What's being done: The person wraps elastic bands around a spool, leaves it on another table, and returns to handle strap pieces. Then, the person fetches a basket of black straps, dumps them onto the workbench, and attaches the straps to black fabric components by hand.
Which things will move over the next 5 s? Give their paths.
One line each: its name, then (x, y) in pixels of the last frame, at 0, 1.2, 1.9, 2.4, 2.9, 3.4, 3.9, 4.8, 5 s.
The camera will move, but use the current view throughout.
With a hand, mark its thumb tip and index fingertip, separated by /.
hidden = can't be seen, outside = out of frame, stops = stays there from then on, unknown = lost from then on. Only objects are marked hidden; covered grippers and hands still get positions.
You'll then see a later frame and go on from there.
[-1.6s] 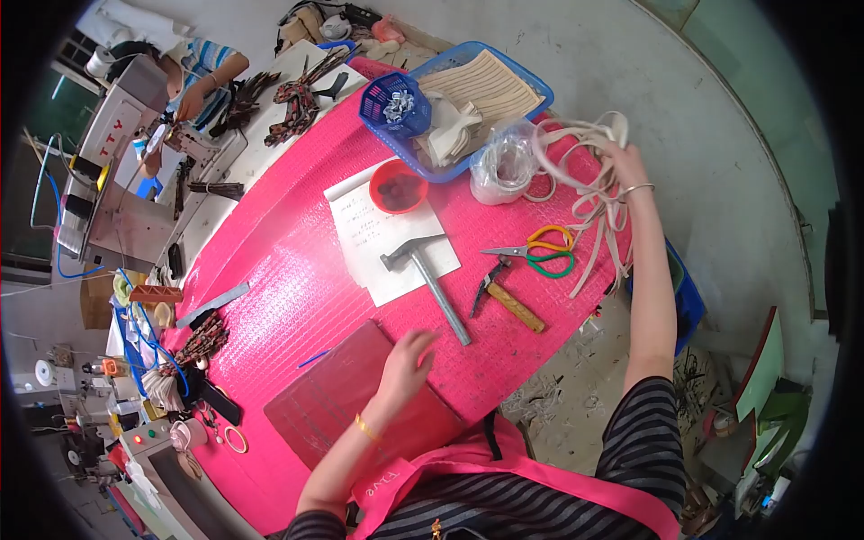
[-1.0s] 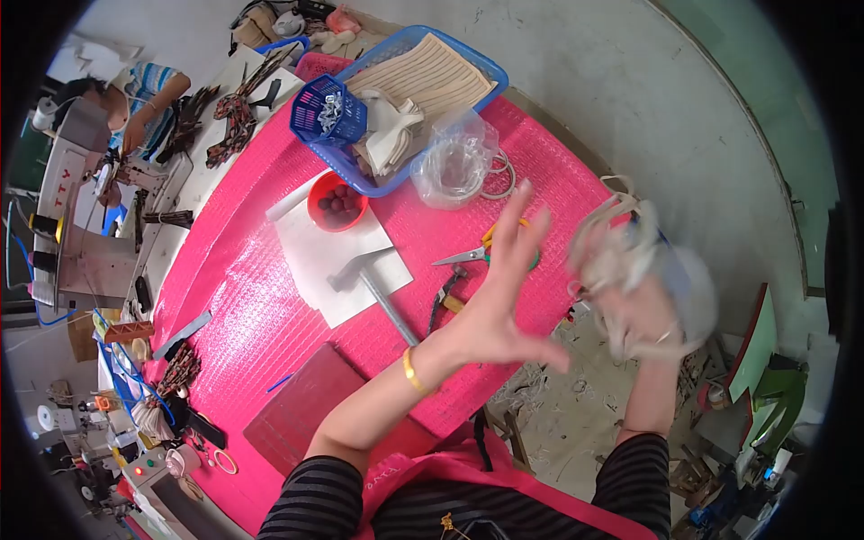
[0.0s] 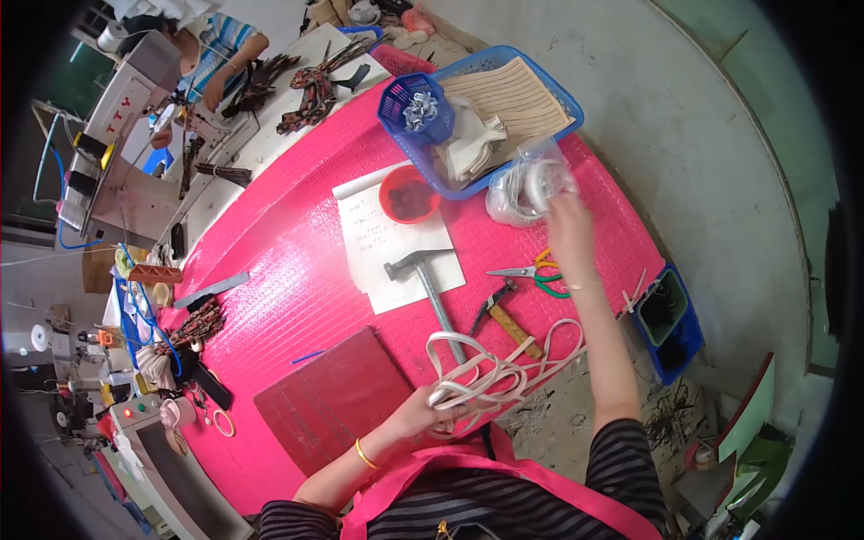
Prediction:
bundle of cream elastic bands: (483, 375) (446, 427) (413, 443) (401, 448) (342, 446) (233, 494) outside outside outside
white spool in clear plastic: (529, 186) (561, 190) stops
wooden-handled claw hammer: (508, 321) (508, 321) (505, 224) (518, 228) stops
all-metal cobbler hammer: (432, 294) (432, 294) (432, 294) (431, 285) (442, 274) stops
left hand: (465, 411)/(467, 403) (431, 461)/(436, 448) (404, 476)/(407, 461) (399, 482)/(402, 460) (315, 449)/(302, 427) (199, 482)/(193, 465) outside outside outside
right hand: (549, 213)/(551, 209) (556, 190)/(565, 177) (520, 246)/(524, 231) (452, 331)/(448, 297) (411, 433)/(401, 453) (426, 505)/(426, 500) (278, 501)/(285, 495) outside outside

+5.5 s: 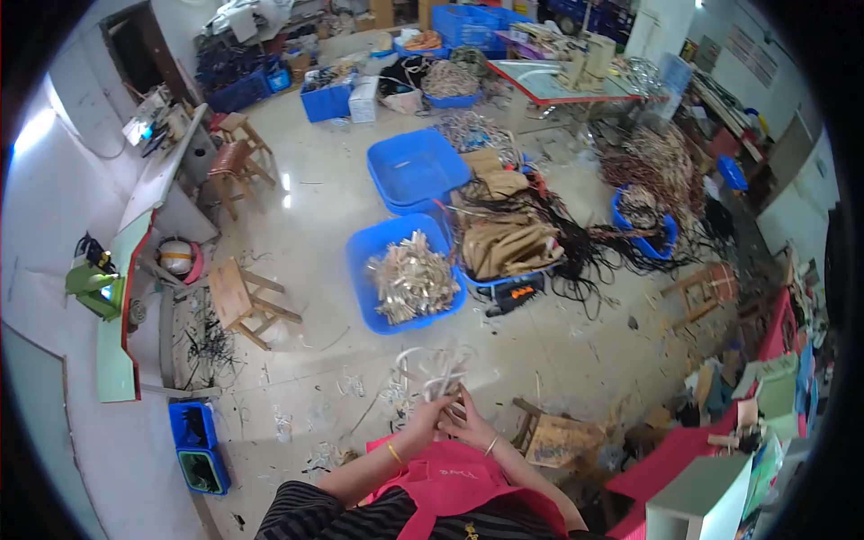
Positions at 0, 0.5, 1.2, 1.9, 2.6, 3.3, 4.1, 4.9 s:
bundle of cream elastic bands: (435, 378) (430, 312) (446, 16) hidden hidden hidden hidden hidden
left hand: (452, 397)/(456, 399) (418, 312)/(424, 312) (424, 310)/(422, 317) (434, 364)/(430, 364) (545, 483)/(540, 483) (552, 536)/(549, 534) outside outside
right hand: (441, 424)/(461, 384) (442, 328)/(447, 326) (442, 50)/(444, 54) (449, 218)/(451, 219) (439, 407)/(437, 408) outside outside unknown

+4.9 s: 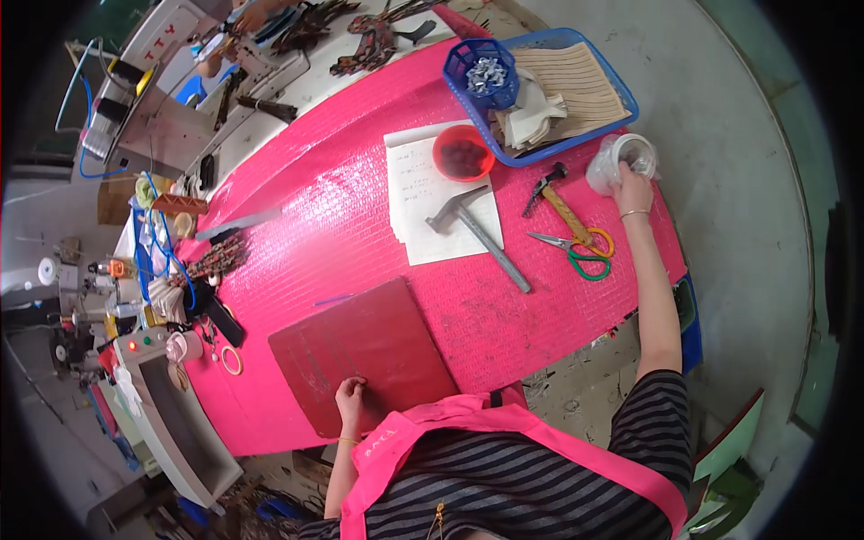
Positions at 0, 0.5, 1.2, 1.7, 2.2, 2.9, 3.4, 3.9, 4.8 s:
thin blue pen: (333, 300) (333, 300) (343, 298) (340, 291) (346, 300) (353, 326) (334, 288) (323, 298) (323, 298)
left hand: (360, 385)/(363, 381) (344, 347)/(342, 336) (333, 297)/(332, 292) (328, 296)/(326, 292) (324, 319)/(322, 312) (323, 344)/(323, 341) (318, 294)/(317, 288) (367, 373)/(367, 354) (344, 462)/(344, 455)
right hand: (615, 183)/(621, 171) (616, 163)/(623, 151) (408, 282)/(409, 277) (410, 280)/(412, 275) (353, 291)/(349, 284) (348, 320)/(342, 317) (444, 279)/(444, 265) (492, 249)/(491, 231) (337, 430)/(342, 427)

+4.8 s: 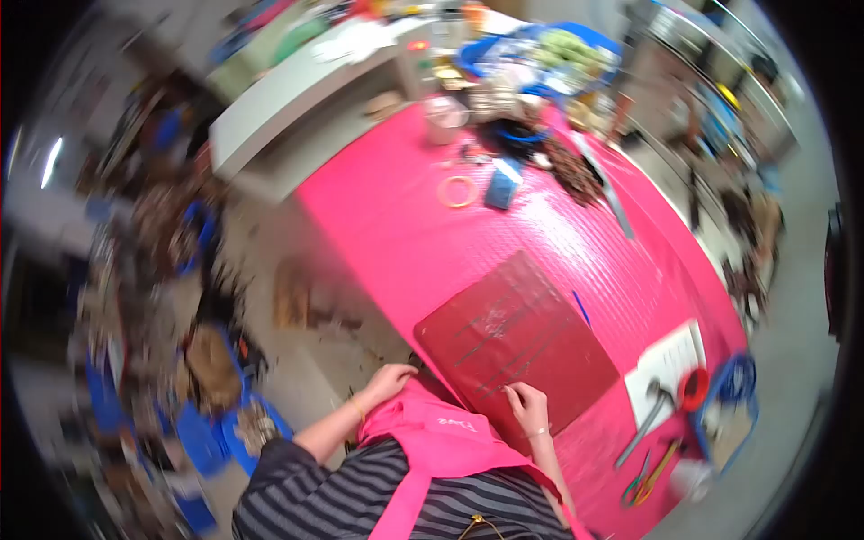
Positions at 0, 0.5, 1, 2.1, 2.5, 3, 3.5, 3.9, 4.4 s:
green plastic basket: hidden outside outside outside outside outside outside (574, 408) (550, 375)
bundle of black straps: hidden hidden hidden outside outside outside outside (564, 391) (524, 356)
stack of black fabric pieces with straps: hidden hidden hidden outside outside outside outside (595, 432) (573, 389)
short white band scrap: hidden hidden hidden outside outside outside (621, 535) (568, 350) hidden
left hand: (409, 375)/(416, 371) (447, 349)/(455, 354) (548, 514)/(551, 520) (592, 536)/(610, 517) (590, 539)/(612, 520) outside/(612, 538) outside (573, 453)/(602, 393) (527, 377)/(534, 353)
right hand: (509, 389)/(509, 391) (438, 447)/(437, 445) (466, 532)/(461, 529) outside outside outside outside (523, 496)/(535, 492) (586, 478)/(609, 476)

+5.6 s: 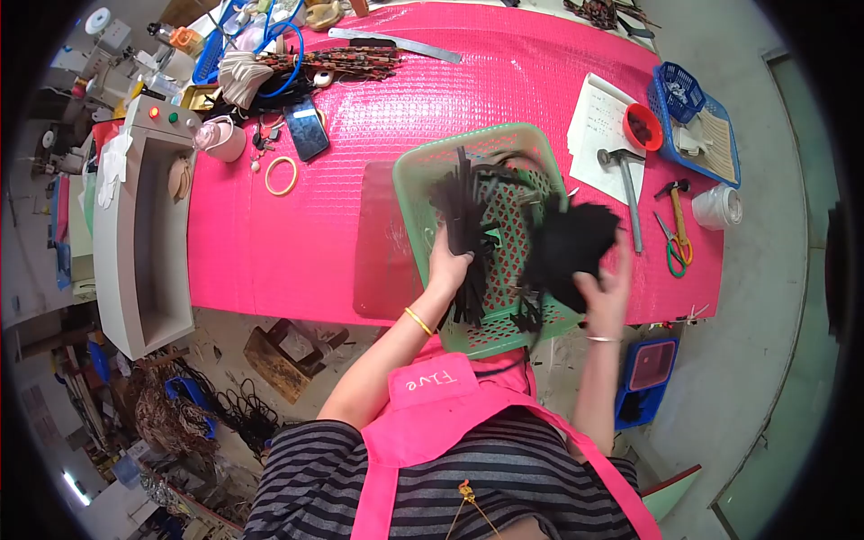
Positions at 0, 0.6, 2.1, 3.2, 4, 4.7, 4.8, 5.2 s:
green plastic basket: (489, 238) (489, 238) (703, 319) (723, 292) (704, 285) stops
bundle of black straps: (463, 232) (448, 230) (478, 145) stops
stack of black fabric pieces with straps: (572, 247) (613, 250) stops
low wooden stool: hidden hidden hidden hidden (477, 399) (455, 388) (459, 383) hidden
left hand: (469, 254)/(454, 225) (465, 240)/(465, 222) (471, 214)/(487, 192) (491, 298)/(514, 273) (451, 312)/(477, 305) (430, 306)/(461, 300) (428, 302)/(456, 296) (473, 128)/(469, 124)
right hand: (572, 275)/(616, 231) (643, 280)/(656, 260) (680, 367)/(684, 363) (713, 335)/(713, 332) (477, 398)/(481, 391) (436, 367)/(439, 360) (438, 356)/(441, 349) (479, 354)/(485, 347)

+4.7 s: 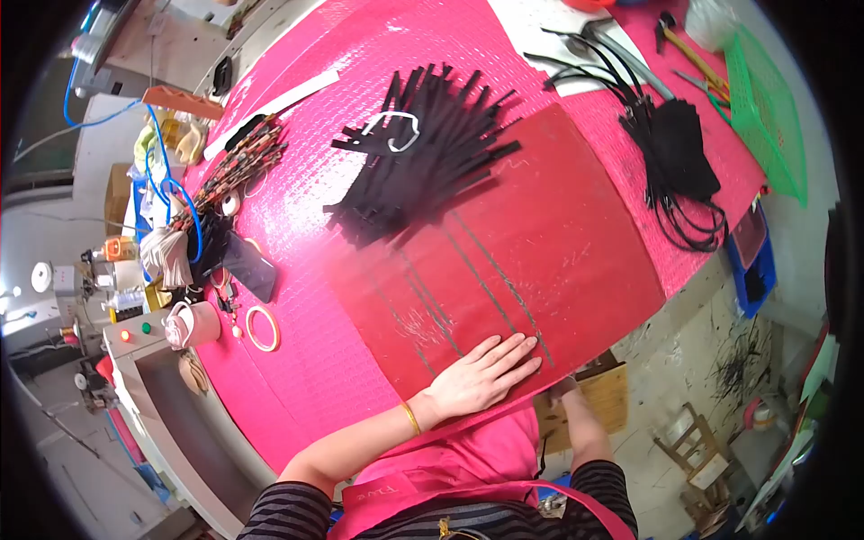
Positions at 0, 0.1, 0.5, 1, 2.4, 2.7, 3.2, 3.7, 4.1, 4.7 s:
stack of black fabric pieces with straps: (674, 151) (674, 151) (674, 151) (667, 147) (687, 150) (684, 151) (685, 159) (725, 280) (725, 280) (678, 167)
smaller stack of black fabric pieces: hidden hidden hidden hidden hidden hidden hidden (807, 228) (536, 370) (501, 366)
short white band scrap: (394, 127) (394, 127) (395, 115) (546, 335) hidden hidden hidden hidden hidden hidden
left hand: (505, 387)/(538, 359) (499, 385)/(529, 361) (397, 131)/(389, 130) (528, 349)/(525, 343) (678, 167)/(668, 152) (674, 167)/(666, 149) (666, 167)/(662, 140) (731, 280)/(780, 267) (499, 350)/(506, 309) (487, 340)/(491, 289)
right hand: (556, 404)/(555, 392) (551, 393)/(551, 382) (596, 385)/(599, 369) (684, 193)/(703, 138) (697, 180)/(705, 129) (690, 174)/(700, 122) (697, 163)/(698, 115) (812, 231)/(822, 190) (600, 291)/(593, 229) (668, 168)/(677, 111)

